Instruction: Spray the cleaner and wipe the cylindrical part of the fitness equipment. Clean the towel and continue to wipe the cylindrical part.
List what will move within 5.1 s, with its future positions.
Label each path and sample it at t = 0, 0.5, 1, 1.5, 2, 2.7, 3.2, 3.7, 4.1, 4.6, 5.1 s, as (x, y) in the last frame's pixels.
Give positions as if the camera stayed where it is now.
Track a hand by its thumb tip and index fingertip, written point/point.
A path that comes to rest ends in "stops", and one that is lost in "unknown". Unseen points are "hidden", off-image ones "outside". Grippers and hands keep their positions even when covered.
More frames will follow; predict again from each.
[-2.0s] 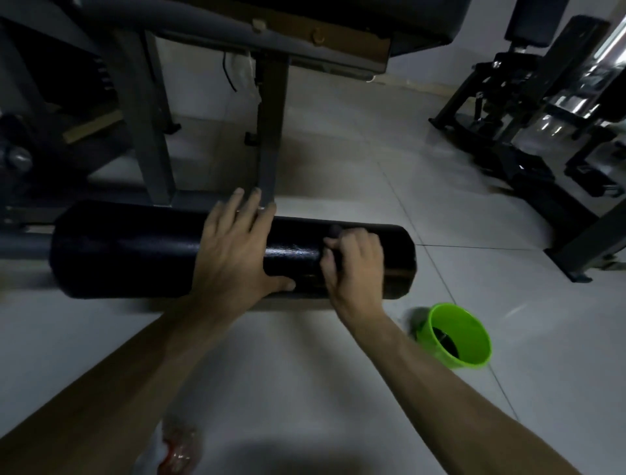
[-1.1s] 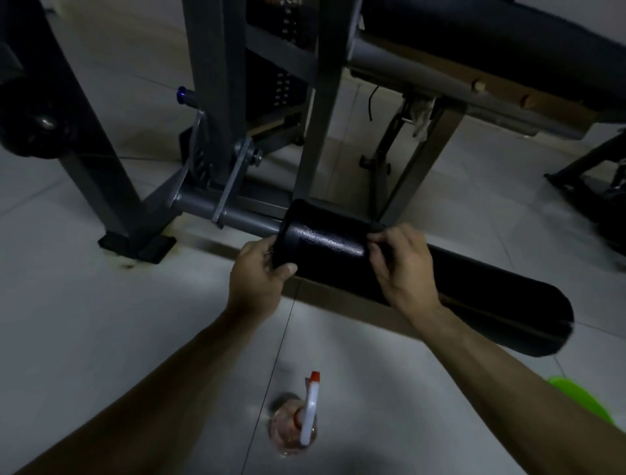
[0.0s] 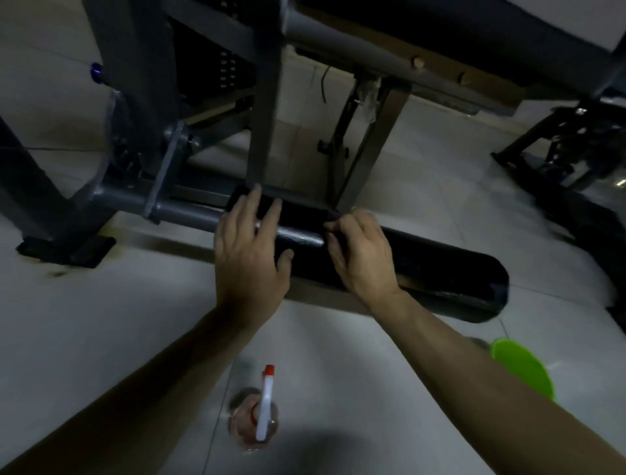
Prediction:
dark cleaning towel: (341, 235) (520, 288) (504, 291) (332, 233) (329, 234) (522, 356) (564, 376) (515, 347) (524, 354) (586, 405) (585, 402)
small green plastic bucket: (522, 369) (522, 369) (522, 369) (522, 369) (522, 369) (522, 369) (522, 369) (530, 374) (529, 387) (529, 401) (529, 401)
black cylindrical roller pad: (370, 257) (305, 248) (304, 247) (357, 259) (369, 256) (314, 244) stops
left hand: (291, 252)/(276, 204) (375, 304)/(394, 241) (397, 295)/(408, 222) (305, 272)/(267, 195) (291, 241)/(292, 238) (527, 364)/(520, 345) (565, 372)/(564, 366) (510, 348)/(511, 339) (522, 359)/(526, 346) (620, 422)/(608, 376) (574, 357)/(565, 374)
right hand: (335, 233)/(336, 228) (520, 289)/(518, 287) (496, 283)/(495, 279) (328, 241)/(331, 240) (327, 239)/(330, 236) (542, 344)/(539, 346) (589, 372)/(563, 359) (527, 405)/(517, 389) (536, 426)/(521, 410) (570, 387)/(574, 400) (610, 372)/(580, 377)

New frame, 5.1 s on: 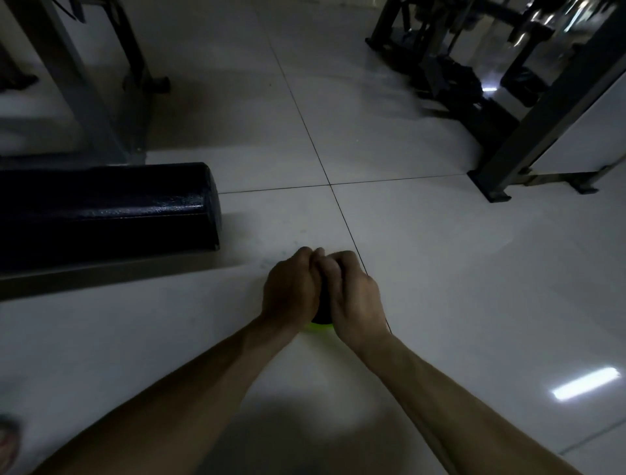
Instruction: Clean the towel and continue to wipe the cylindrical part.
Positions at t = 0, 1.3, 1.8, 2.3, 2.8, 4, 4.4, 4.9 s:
dark cleaning towel: (324, 296) (336, 251) (320, 270) (333, 275) (268, 208) outside (41, 213) (70, 212)
black cylindrical roller pad: (78, 217) (78, 217) (78, 217) (78, 217) (78, 217) (150, 204) (117, 212) (100, 219)
left hand: (318, 248)/(314, 271) (338, 237)/(323, 232) unknown
right hand: (329, 257)/(322, 269) (348, 223)/(337, 255) (327, 248)/(339, 274) (341, 247)/(346, 278) (254, 231)/(259, 202) outside (49, 221)/outside (65, 220)/(35, 208)

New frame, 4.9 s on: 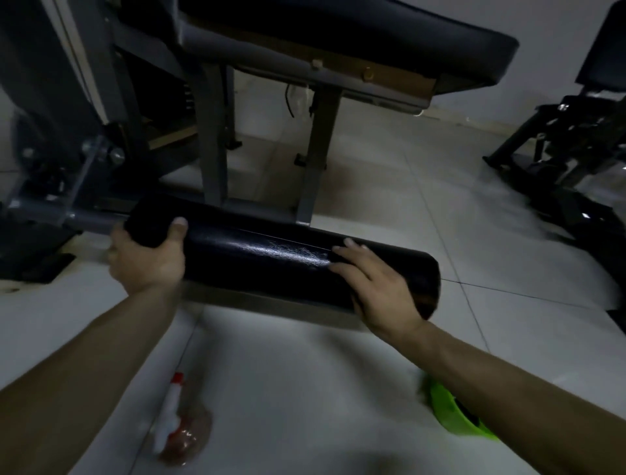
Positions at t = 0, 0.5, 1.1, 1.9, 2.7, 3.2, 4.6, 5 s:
dark cleaning towel: (357, 271) (123, 230) (358, 268) (186, 235) (390, 270) (341, 255) (421, 278) (264, 235)
black cylindrical roller pad: (284, 261) (300, 263) (288, 259) (306, 262) (281, 257) (288, 260) (289, 266) (305, 260)
left hand: (176, 219)/(132, 224) (130, 247)/(143, 243) (188, 237)/(113, 249) (132, 252)/(126, 240) (259, 267)/(179, 236) (247, 238)/(183, 211) (183, 227)/(127, 214) (169, 235)/(135, 220)
right hand: (350, 275)/(336, 262) (123, 240)/(111, 223) (353, 270)/(338, 257) (191, 253)/(168, 231) (394, 286)/(375, 263) (341, 274)/(322, 250) (424, 297)/(401, 268) (264, 248)/(245, 227)

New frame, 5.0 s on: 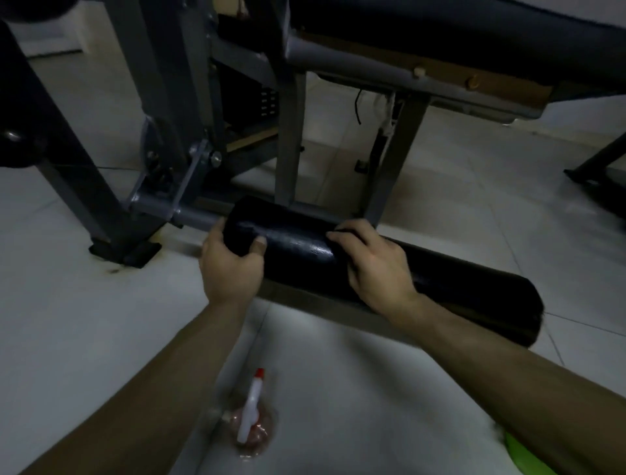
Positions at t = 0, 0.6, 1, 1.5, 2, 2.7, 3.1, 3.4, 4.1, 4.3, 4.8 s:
dark cleaning towel: (352, 243) (324, 244) (228, 235) (312, 252) (495, 307) (401, 261) (241, 227) (274, 230) (532, 308) (488, 294) (293, 229)
black cylindrical roller pad: (383, 271) (364, 266) (353, 268) (358, 265) (364, 266) (378, 271) (380, 274) (378, 270) (364, 269) (368, 268) (380, 271)
left hand: (263, 236)/(232, 219) (242, 246)/(225, 225) (220, 245)/(225, 230) (270, 267)/(256, 221) (372, 317)/(394, 256) (345, 302)/(314, 220) (270, 268)/(231, 228) (276, 264)/(231, 222) (383, 312)/(378, 255) (385, 307)/(379, 248) (279, 272)/(236, 227)
right hand: (351, 256)/(334, 234) (328, 255)/(307, 242) (226, 245)/(222, 216) (314, 270)/(298, 249) (517, 330)/(478, 299) (395, 272)/(383, 254) (238, 240)/(226, 222) (283, 253)/(264, 231) (548, 339)/(518, 301) (493, 319)/(472, 286) (298, 247)/(281, 224)

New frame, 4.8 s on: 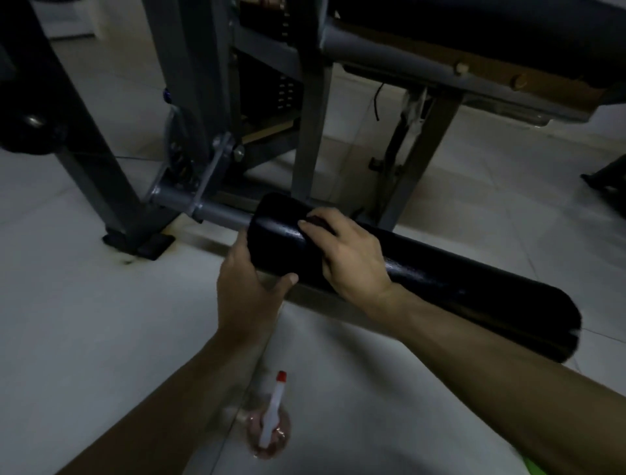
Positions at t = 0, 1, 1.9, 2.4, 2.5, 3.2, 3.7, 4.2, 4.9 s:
dark cleaning towel: (321, 229) (546, 315) (294, 227) (336, 243) (369, 258) (563, 319) (352, 246) (291, 232) (565, 328)
black cylindrical roller pad: (413, 277) (392, 273) (410, 278) (408, 275) (407, 276) (393, 275) (416, 279) (409, 276) (390, 275)
left hand: (307, 274)/(262, 226) (407, 324)/(396, 265) (302, 273)/(264, 228) (300, 264)/(252, 218) (297, 265)/(248, 220) (407, 314)/(416, 257) (332, 280)/(256, 219) (291, 259)/(256, 227) (392, 314)/(380, 256)
right hand: (326, 249)/(308, 223) (560, 351)/(530, 309) (296, 254)/(281, 223) (352, 260)/(334, 245) (387, 272)/(366, 257) (568, 355)/(551, 318) (361, 264)/(349, 246) (302, 257)/(288, 236) (598, 361)/(554, 324)

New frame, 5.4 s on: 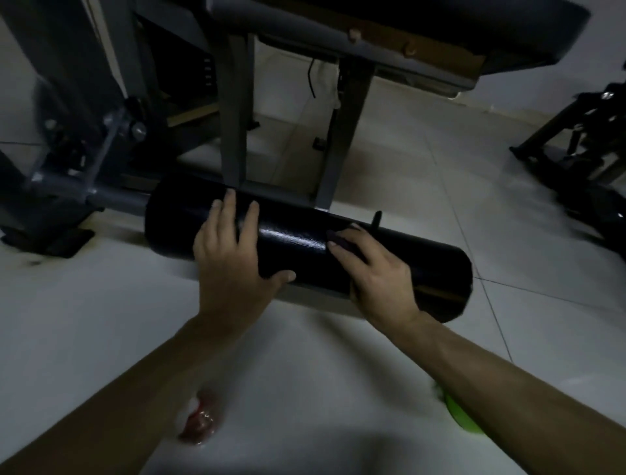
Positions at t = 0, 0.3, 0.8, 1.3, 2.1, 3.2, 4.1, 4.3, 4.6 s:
dark cleaning towel: (347, 244) (218, 214) (233, 218) (434, 282) (260, 221) (447, 278) (150, 207) (159, 215) (230, 219)
left hand: (299, 269)/(251, 206) (215, 256)/(150, 211) (207, 244)/(150, 198) (314, 299)/(312, 239) (226, 256)/(151, 208) (319, 290)/(305, 237) (207, 243)/(158, 206) (203, 246)/(165, 213) (211, 235)/(156, 205)
right hand: (353, 256)/(339, 241) (223, 235)/(213, 216) (253, 241)/(228, 221) (466, 307)/(426, 278) (265, 232)/(252, 217) (479, 306)/(437, 276) (161, 217)/(144, 194) (174, 223)/(160, 201) (260, 231)/(238, 214)

